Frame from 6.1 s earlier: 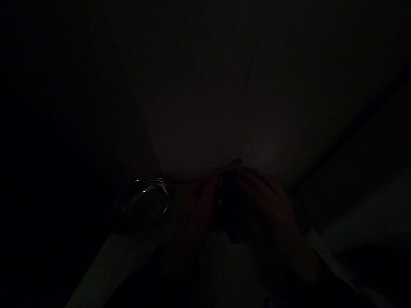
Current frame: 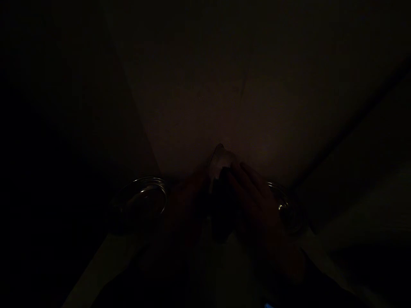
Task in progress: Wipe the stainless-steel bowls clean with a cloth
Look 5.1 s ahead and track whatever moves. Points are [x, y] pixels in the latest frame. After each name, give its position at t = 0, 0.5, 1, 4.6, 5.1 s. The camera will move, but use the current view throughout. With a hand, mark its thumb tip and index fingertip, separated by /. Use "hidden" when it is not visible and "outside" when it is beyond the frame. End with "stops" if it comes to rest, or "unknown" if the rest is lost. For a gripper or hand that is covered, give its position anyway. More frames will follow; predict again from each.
stainless-steel bowl: hidden [230, 189] [232, 189] hidden [214, 183]
dark cleaning cloth: [223, 208] [220, 205] [231, 198] [215, 222] [216, 214]
right hand: [226, 207]/[218, 181] [227, 204]/[226, 173] [239, 192]/[236, 165] [220, 214]/[200, 204] [226, 215]/[214, 192]

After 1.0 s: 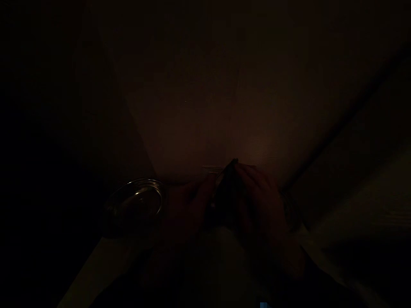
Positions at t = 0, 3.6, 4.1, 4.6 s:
stainless-steel bowl: [228, 190] hidden [210, 184] hidden
dark cleaning cloth: [227, 198] [211, 223] [212, 215] [293, 236]
right hand: [235, 193]/[231, 166] [216, 215]/[196, 205] [222, 216]/[210, 193] [298, 206]/[291, 187]

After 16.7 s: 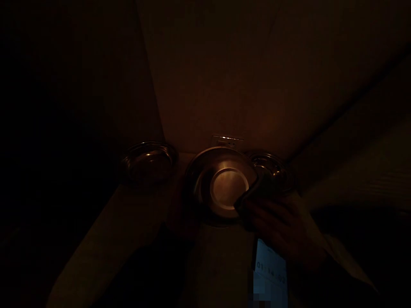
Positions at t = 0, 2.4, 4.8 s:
stainless-steel bowl: [222, 186] hidden [230, 198]
dark cleaning cloth: [260, 195] [245, 197] [262, 187]
right hand: [255, 223]/[244, 221] [244, 224]/[230, 216] [267, 202]/[255, 185]

